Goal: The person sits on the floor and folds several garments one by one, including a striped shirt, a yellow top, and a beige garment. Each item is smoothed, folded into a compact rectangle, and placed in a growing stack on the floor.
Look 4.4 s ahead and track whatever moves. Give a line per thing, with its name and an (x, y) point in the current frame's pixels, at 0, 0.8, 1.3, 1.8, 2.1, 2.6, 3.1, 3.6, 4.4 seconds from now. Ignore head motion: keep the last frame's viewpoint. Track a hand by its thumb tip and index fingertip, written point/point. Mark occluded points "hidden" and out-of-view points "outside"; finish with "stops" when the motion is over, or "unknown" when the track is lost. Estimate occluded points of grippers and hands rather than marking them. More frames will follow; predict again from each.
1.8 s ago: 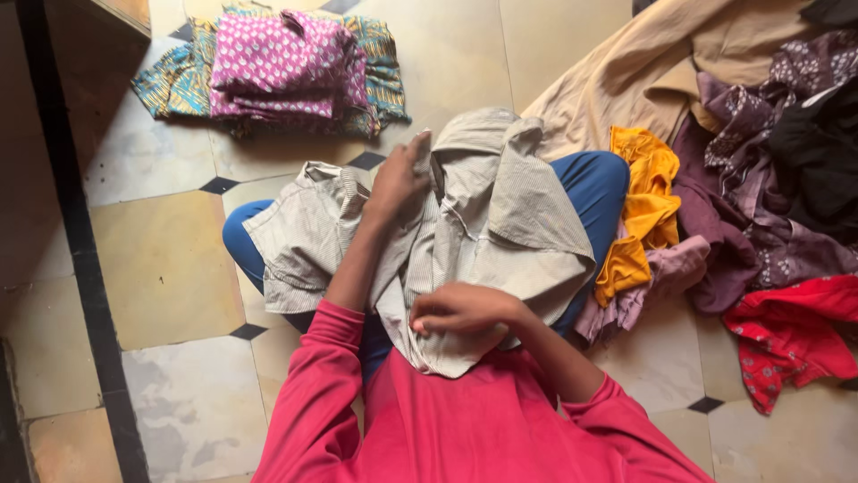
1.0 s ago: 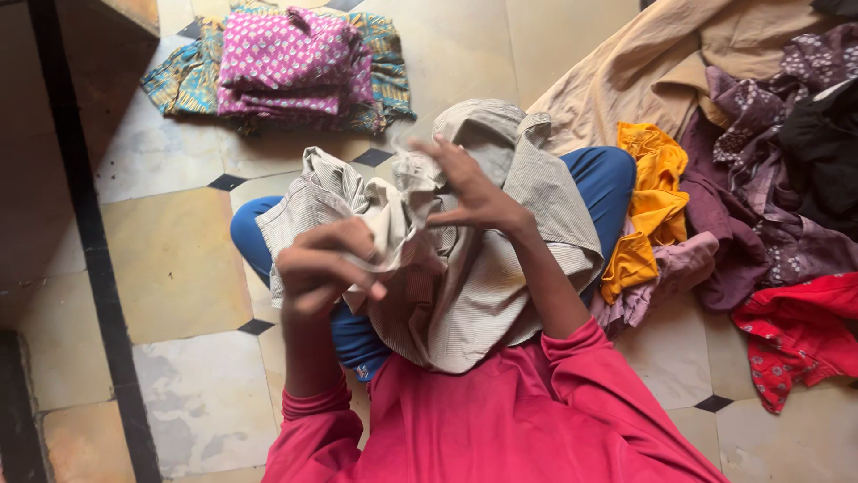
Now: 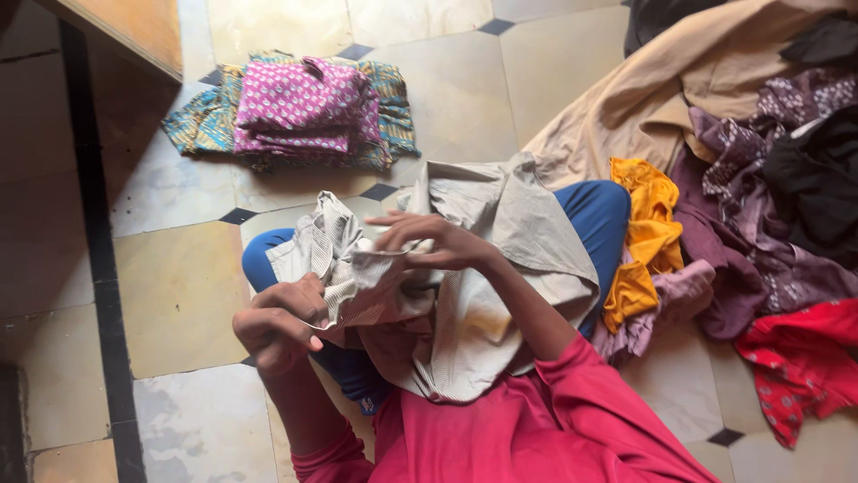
grey striped shirt: (442, 282) (446, 285) (439, 279) (440, 279) (441, 281) (440, 281) (437, 269) (446, 265) (464, 220)
stack of folded pink and teal patterned clothes: (302, 110) (302, 110) (302, 110) (302, 110) (302, 110) (302, 110) (302, 110) (302, 110) outside
left hand: (303, 333)/(312, 341) (428, 274)/(438, 221) (325, 265)/(327, 234) (348, 284)/(349, 239) (399, 288)/(405, 254) (364, 258)/(367, 217) (367, 231)/(353, 222) (358, 139)/(320, 85) (307, 20)/outside
right hand: (399, 266)/(395, 259) (434, 261)/(438, 244) (455, 224)/(443, 194) (443, 220)/(434, 189) (393, 261)/(359, 226) (426, 226)/(410, 195) (465, 210)/(461, 193) (469, 217)/(463, 199) (487, 204)/(482, 194)

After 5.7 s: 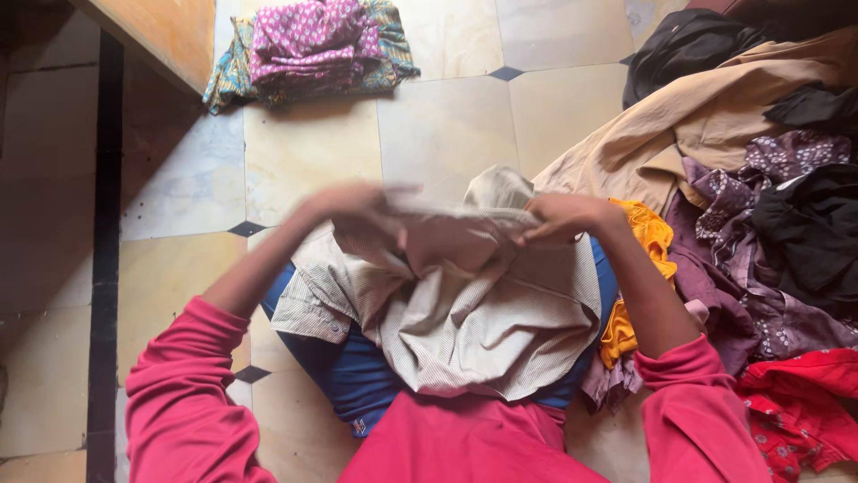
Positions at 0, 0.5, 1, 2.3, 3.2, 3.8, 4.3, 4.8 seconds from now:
grey striped shirt: (449, 295) (447, 295) (460, 14) (439, 147) (444, 157) (458, 164) (522, 123) (499, 60)
left hand: (395, 238)/(411, 199) (386, 253)/(384, 240) outside (441, 241)/(443, 237) (459, 226)/(466, 206) (401, 126)/(390, 92) (324, 135)/(337, 115) outside/(181, 10)
right hand: (521, 245)/(527, 232) (516, 258)/(514, 249) unknown

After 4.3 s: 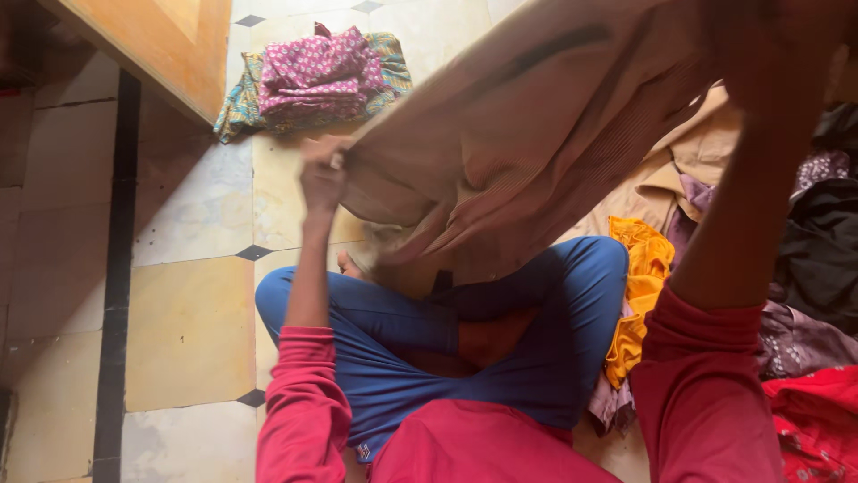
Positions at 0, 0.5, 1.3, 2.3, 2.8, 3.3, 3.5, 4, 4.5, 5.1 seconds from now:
grey striped shirt: (523, 141) (495, 78) (525, 197) (552, 198) (519, 194) (509, 107) (440, 145) (463, 235) (487, 121) (460, 268)
left hand: (337, 158)/(349, 140) (210, 30)/(213, 48) (376, 215)/(378, 189) (368, 187)/(370, 184) (283, 127)/(290, 118) (134, 106)/(151, 93) (124, 222)/(137, 207) (234, 207)/(239, 194) (178, 187)/(184, 176) (212, 296)/(220, 281)

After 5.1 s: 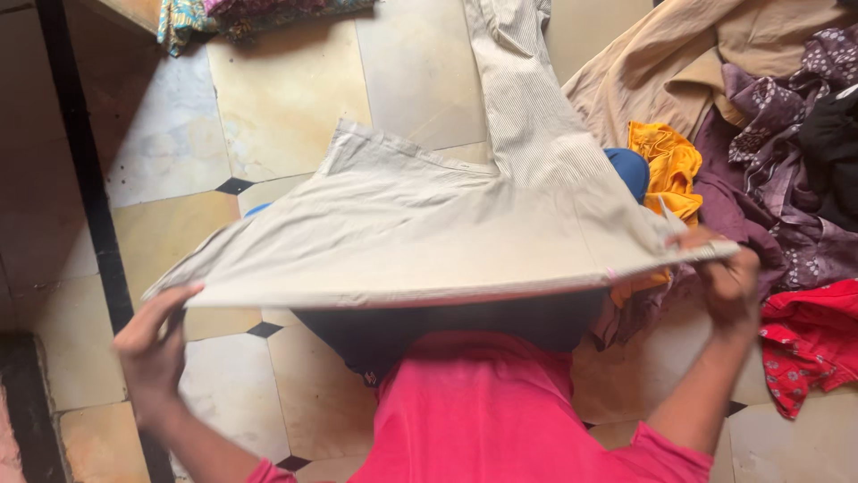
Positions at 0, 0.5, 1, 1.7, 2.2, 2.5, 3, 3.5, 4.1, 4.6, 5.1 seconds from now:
grey striped shirt: (469, 228) (459, 271) (459, 271) (448, 259) (449, 264) (435, 271) (428, 274) (425, 281) (432, 294) (415, 287) (397, 275)
left hand: (182, 302)/(185, 287) (234, 383)/(249, 349) (273, 276)/(240, 265) (324, 218)/(290, 199) (343, 240)/(295, 215) (268, 299)/(233, 293) (258, 349)/(263, 342) (308, 323)/(282, 310) (291, 329)/(297, 304) (269, 320)/(271, 292) (254, 322)/(253, 296)
right hand: (697, 256)/(680, 255) (683, 329)/(650, 306) (528, 53)/(565, 31) (503, 56)/(521, 28) (391, 328)/(363, 305) (390, 315)/(361, 281) (376, 351)/(358, 303) (385, 348)/(372, 308) (609, 290)/(642, 253) (616, 268)/(625, 252) (554, 245)/(568, 203)

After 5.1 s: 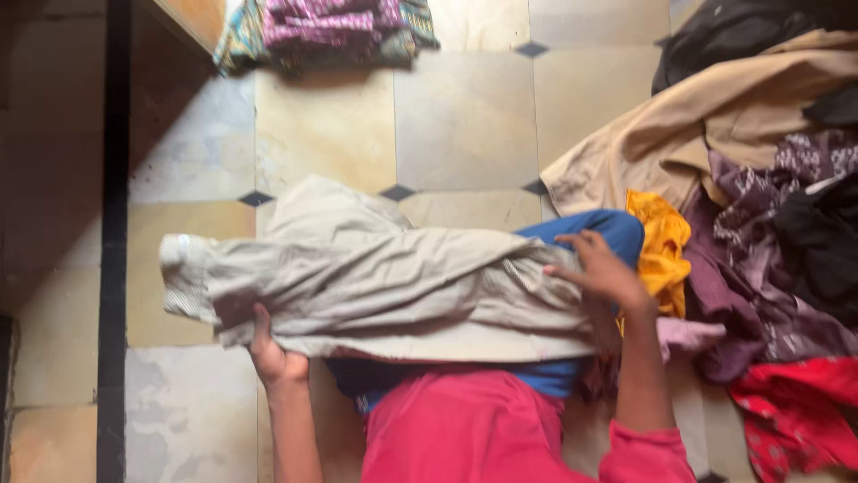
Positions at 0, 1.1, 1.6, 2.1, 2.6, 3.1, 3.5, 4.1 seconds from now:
grey striped shirt: (395, 288) (420, 286) (516, 291) (527, 275) (526, 303) (523, 308) (518, 335) (510, 284)
left hand: (258, 307)/(259, 284) (313, 334)/(282, 315) (519, 326)/(526, 287) (568, 346)/(570, 296) (438, 372)/(479, 303) (444, 345)/(482, 321) (441, 325)/(446, 305) (435, 277)/(430, 274)
right hand: (552, 271)/(567, 235) (432, 271)/(445, 228) (576, 262)/(549, 239) (581, 285)/(616, 248) (551, 371)/(550, 304) (540, 351)/(512, 321) (532, 319)/(523, 278) (460, 349)/(453, 335)

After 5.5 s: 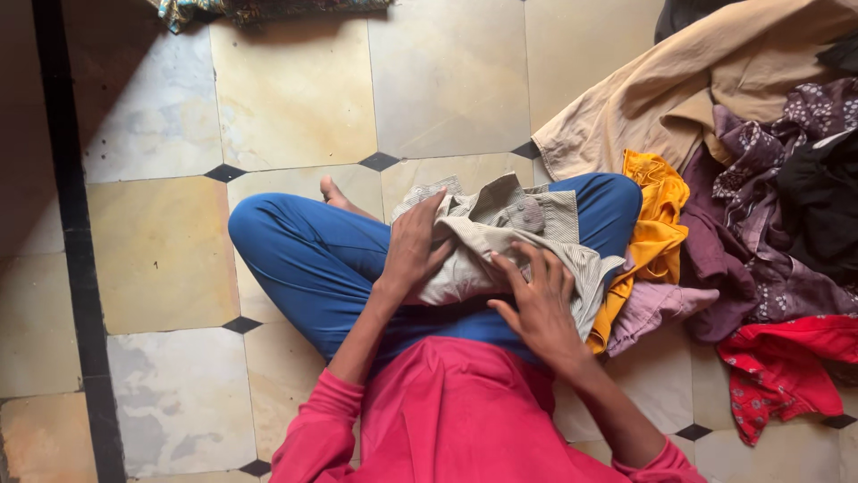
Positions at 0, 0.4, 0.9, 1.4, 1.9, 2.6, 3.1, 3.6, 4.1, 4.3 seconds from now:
grey striped shirt: (496, 248) (492, 247) (494, 254) (488, 244) (495, 244) (471, 200) (496, 234) (425, 254) (433, 216) (439, 201)
left hand: (452, 247)/(440, 195) (453, 259)/(470, 241) (457, 257)/(476, 232) (454, 254)/(465, 225) (384, 233)/(384, 210) (413, 267)/(454, 262) (376, 255)/(444, 235) (355, 273)/(426, 228) (357, 216)/(419, 190) (313, 235)/(334, 196)
right hand: (503, 302)/(500, 258) (563, 198)/(561, 168) (559, 306)/(567, 219) (578, 186)/(584, 168) (483, 291)/(466, 244) (550, 234)/(515, 216) (592, 254)/(599, 206) (461, 341)/(433, 273) (443, 280)/(464, 223) (451, 242)/(464, 204)

